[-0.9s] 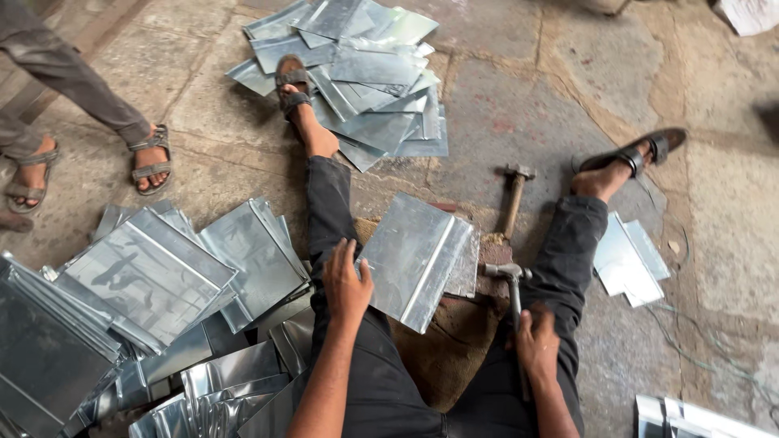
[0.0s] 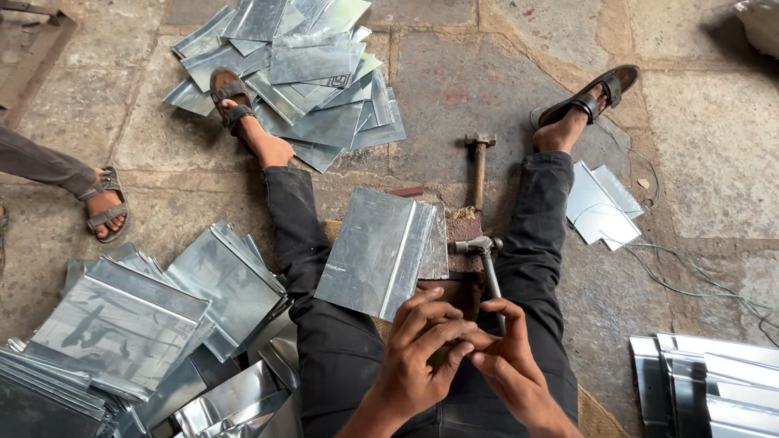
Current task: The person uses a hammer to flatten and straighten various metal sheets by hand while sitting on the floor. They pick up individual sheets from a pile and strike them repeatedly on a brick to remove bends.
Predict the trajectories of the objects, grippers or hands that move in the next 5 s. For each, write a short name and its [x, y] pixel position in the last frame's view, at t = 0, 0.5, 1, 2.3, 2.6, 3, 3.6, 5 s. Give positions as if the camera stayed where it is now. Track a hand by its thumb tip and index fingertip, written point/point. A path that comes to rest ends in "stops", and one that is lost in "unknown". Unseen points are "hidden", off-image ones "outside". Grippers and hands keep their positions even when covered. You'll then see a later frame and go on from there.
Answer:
ball-peen hammer with metal handle: [491, 280] [498, 285] [491, 283] [445, 286] [449, 276] [626, 309] [524, 204] [461, 209]
galvanized metal sheet with a ridge: [376, 254] [389, 256] [392, 228] [392, 196] stops
left hand: [471, 344]/[471, 325] [380, 285]/[355, 264] [387, 246]/[335, 227] [394, 207]/[354, 217] [396, 202]/[358, 215] [397, 202]/[363, 214] [394, 201]/[356, 208] [390, 204]/[359, 215]
right hand: [479, 358]/[485, 304] [484, 312]/[504, 280] [486, 313]/[480, 320] [452, 327]/[460, 337] [465, 309]/[465, 328] [597, 319]/[564, 306] [534, 286]/[524, 287] [488, 266]/[485, 285]

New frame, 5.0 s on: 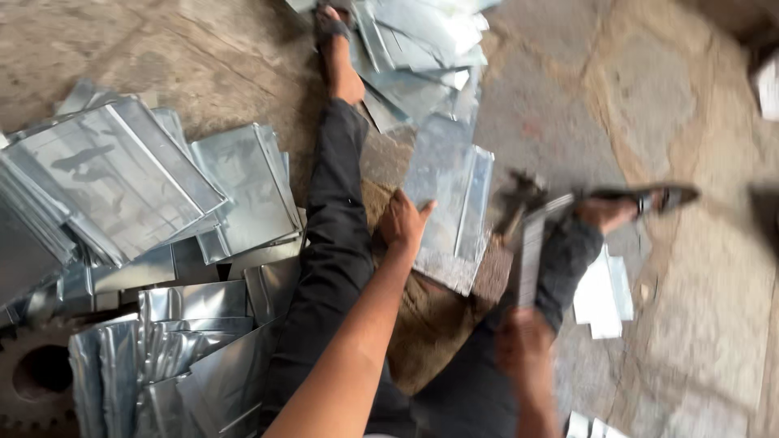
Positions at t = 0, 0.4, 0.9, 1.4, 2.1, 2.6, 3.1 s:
ball-peen hammer with metal handle: [531, 253] [644, 324] [729, 347] [664, 250] [579, 252] [508, 274] [525, 289]
right hand: [527, 316]/[510, 331] [551, 336]/[536, 336] [665, 370]/[617, 358] [601, 332]/[580, 344] [560, 330]/[544, 343] [520, 314]/[512, 328] [508, 334]/[502, 336]

